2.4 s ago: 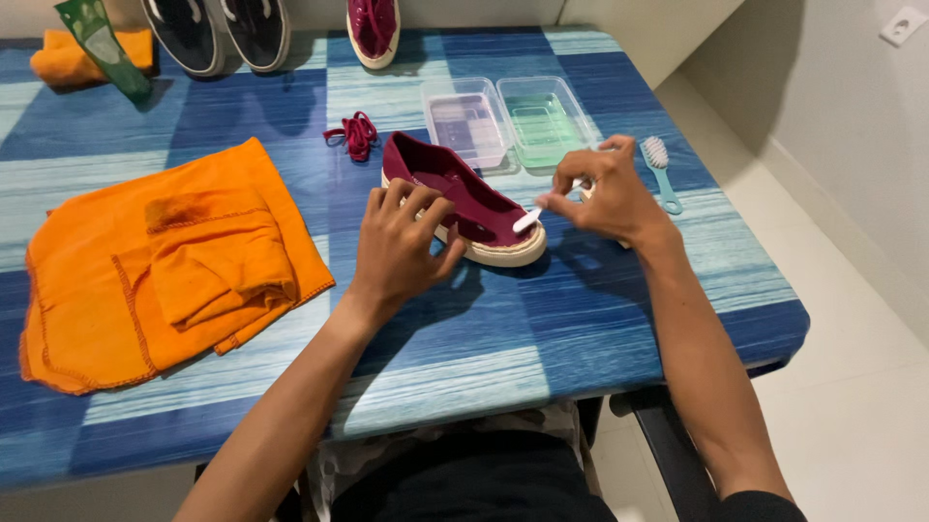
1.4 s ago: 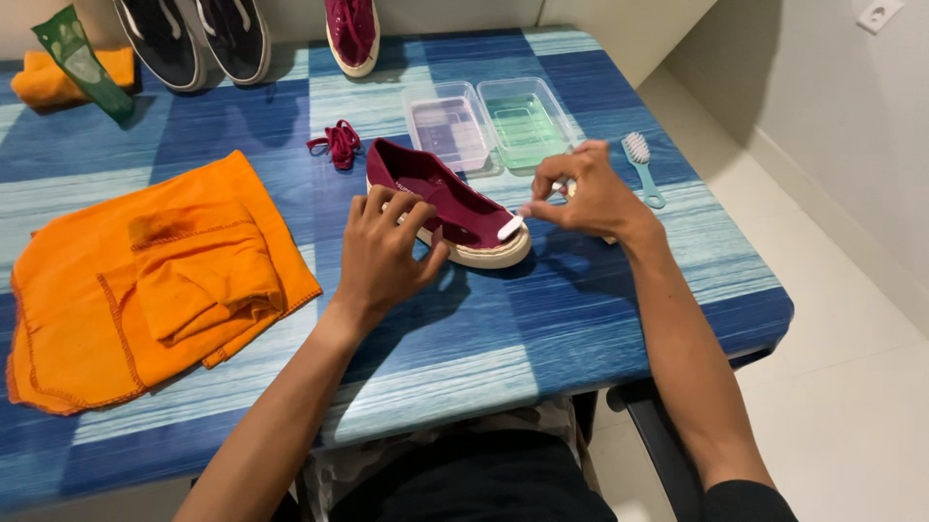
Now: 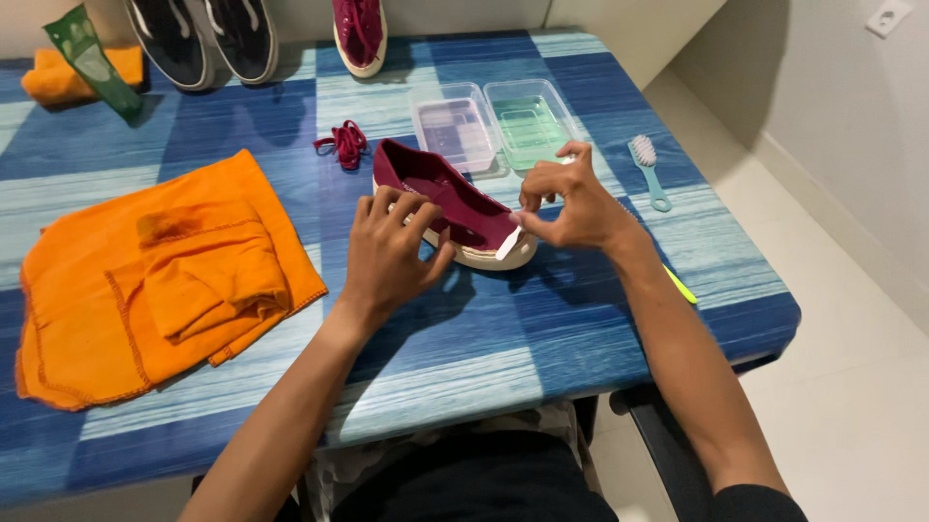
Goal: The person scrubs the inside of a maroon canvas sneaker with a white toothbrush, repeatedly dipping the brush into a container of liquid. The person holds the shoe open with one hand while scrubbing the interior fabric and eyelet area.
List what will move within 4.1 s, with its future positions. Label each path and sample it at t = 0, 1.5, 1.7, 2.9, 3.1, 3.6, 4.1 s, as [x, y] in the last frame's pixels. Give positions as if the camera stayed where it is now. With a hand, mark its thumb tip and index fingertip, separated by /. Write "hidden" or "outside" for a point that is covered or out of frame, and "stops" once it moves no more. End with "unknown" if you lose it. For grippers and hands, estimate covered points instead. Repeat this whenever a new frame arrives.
white toothbrush: [528, 216] [554, 203] [530, 218] [504, 131] [503, 128] [506, 140] [508, 144]
left hand: [443, 229]/[437, 218] [449, 231]/[441, 213] [454, 239]/[431, 199] [453, 235]/[415, 196] stops
right hand: [516, 215]/[535, 213] [535, 203]/[552, 195] [510, 220]/[527, 211] [526, 141]/[495, 130] [525, 142]/[498, 132] [519, 145]/[500, 140] [511, 152]/[503, 144]

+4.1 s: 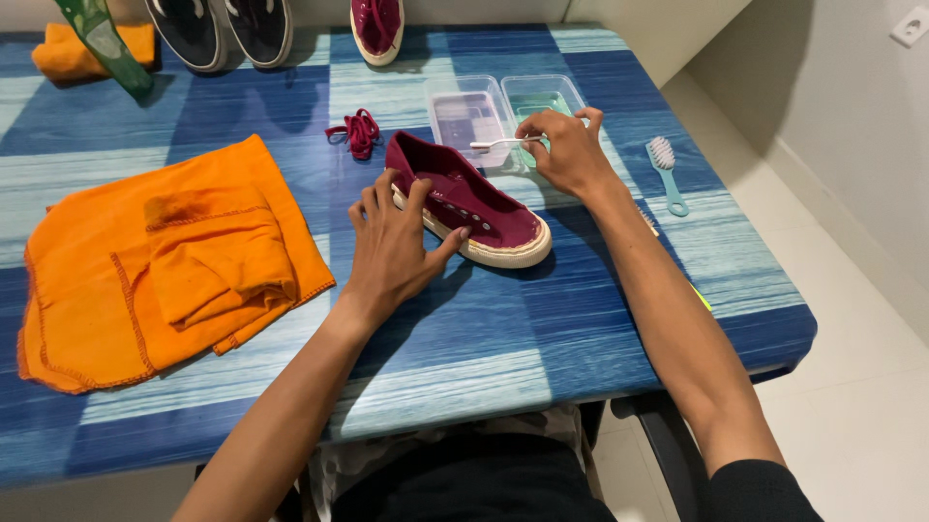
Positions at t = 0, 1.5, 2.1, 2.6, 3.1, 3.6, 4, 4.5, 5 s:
maroon canvas sneaker without laces: [466, 203] [467, 202] [457, 203] [473, 211] [470, 220] [477, 228] stops
white toothbrush: [524, 139] [514, 136] [506, 151] [512, 167] [497, 153] [490, 167] [490, 169] [493, 163] [487, 174]
left hand: [461, 230]/[427, 188] [473, 236]/[413, 161] [469, 238]/[420, 192] [481, 246]/[428, 183] [418, 203]/[419, 207] [420, 197]/[424, 177] [417, 202]/[433, 185] stops
right hand: [527, 147]/[519, 139] [503, 135]/[514, 130] [501, 152]/[520, 138] [511, 169]/[542, 150] [491, 153]/[545, 92] [484, 154]/[490, 149] [486, 157]/[492, 157] [487, 151]/[494, 153] [483, 159]/[491, 160]

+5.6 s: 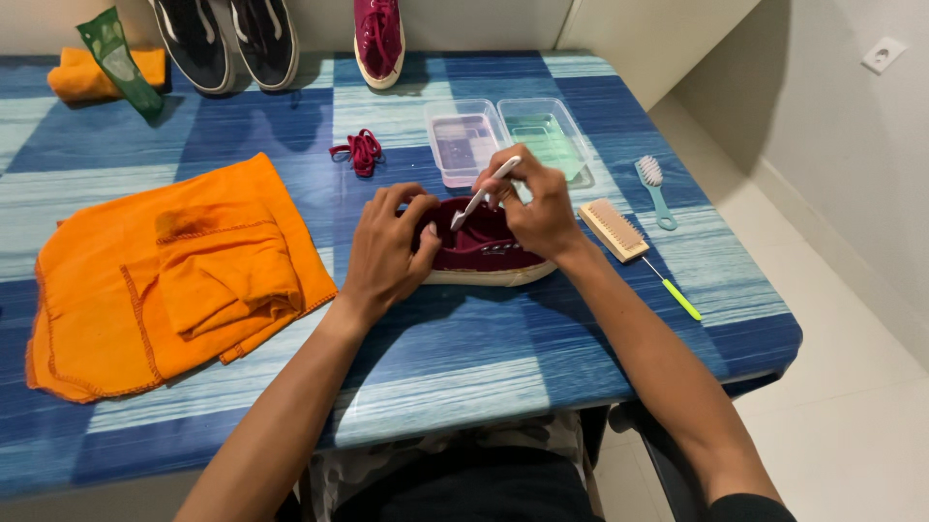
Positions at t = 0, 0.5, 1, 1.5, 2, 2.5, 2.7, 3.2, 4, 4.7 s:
white toothbrush: [485, 190] [492, 183] [491, 183] [493, 182] [489, 188] [511, 174] [487, 191] [510, 178] [488, 189] [508, 177]
right hand: [485, 176]/[493, 178] [490, 169]/[499, 169] [480, 177]/[488, 178] [493, 167]/[505, 170] [483, 178]/[497, 178] [507, 161]/[519, 165] [482, 182]/[493, 183] [510, 166]/[515, 168] [490, 178]/[498, 178] [518, 154]/[526, 160]

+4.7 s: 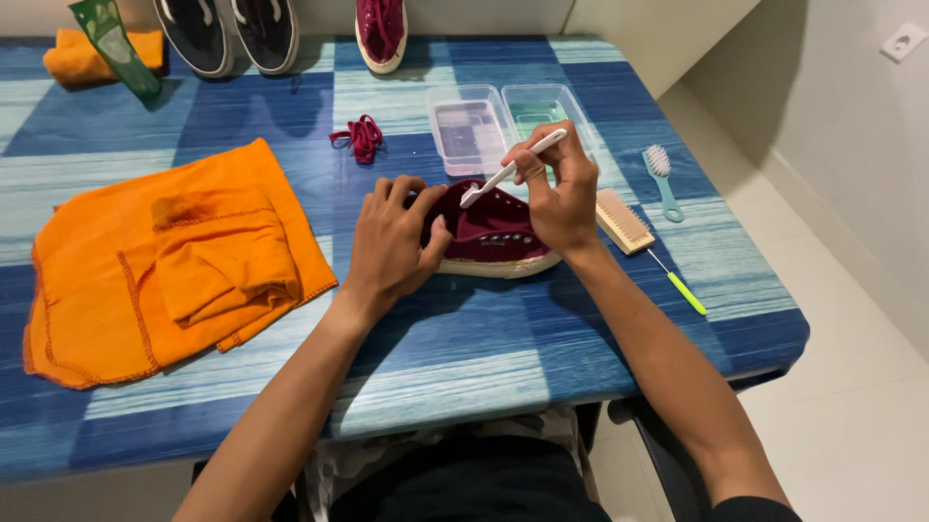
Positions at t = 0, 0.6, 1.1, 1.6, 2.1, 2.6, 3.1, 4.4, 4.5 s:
white toothbrush: [512, 167] [537, 150] [522, 158] [542, 145] [528, 159] [543, 145] [523, 163] [522, 160] [541, 148]
right hand: [523, 143]/[531, 149] [546, 129]/[556, 136] [533, 136]/[541, 142] [546, 128]/[553, 131] [539, 128]/[547, 135] [545, 124]/[553, 128] [519, 142]/[534, 142] [522, 139]/[531, 140] [547, 128]/[546, 132]

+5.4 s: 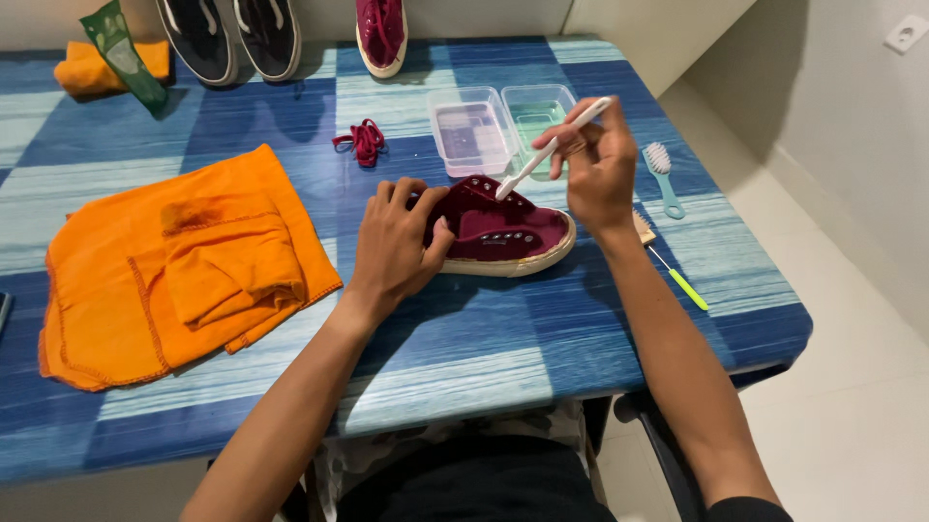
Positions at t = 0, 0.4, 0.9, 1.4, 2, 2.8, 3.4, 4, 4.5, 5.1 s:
white toothbrush: [553, 145] [554, 145] [556, 149] [545, 157] [531, 167] [541, 153] [536, 153] [524, 163] [508, 172] [509, 172]
right hand: [555, 123]/[559, 126] [561, 116]/[572, 123] [557, 123]/[566, 126] [546, 127]/[554, 129] [538, 137]/[544, 139] [544, 132]/[550, 133] [533, 139]/[540, 142] [523, 148]/[529, 151] [502, 160]/[508, 165] [508, 158]/[512, 163]

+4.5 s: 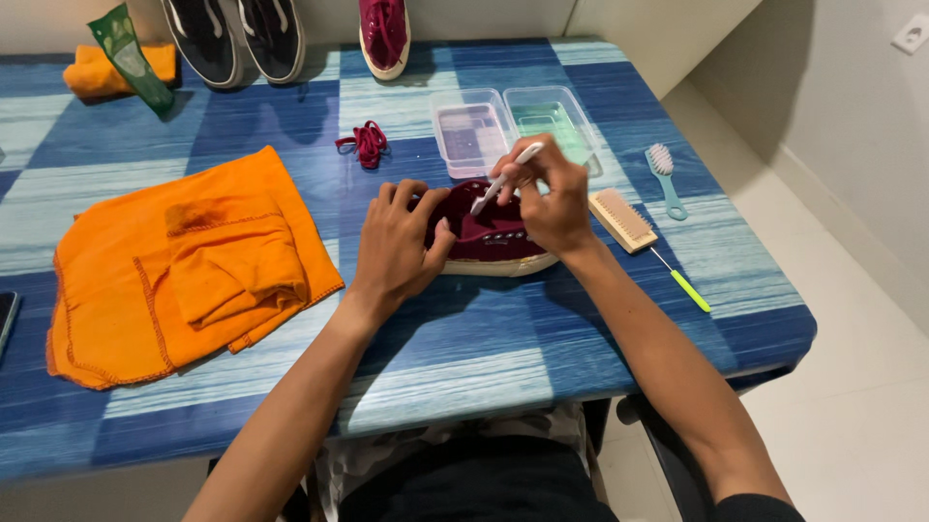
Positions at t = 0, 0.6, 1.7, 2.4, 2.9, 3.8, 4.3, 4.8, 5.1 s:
maroon canvas sneaker without laces: [479, 231] [477, 232] [477, 230] [484, 237] [496, 242] stops
left hand: [445, 223]/[448, 196] [444, 223]/[445, 196] [444, 221]/[446, 194] [440, 233]/[449, 198] [461, 239]/[469, 209] [473, 229]/[459, 196] [461, 231]/[446, 198] [456, 230]/[454, 203] [457, 227]/[453, 199]

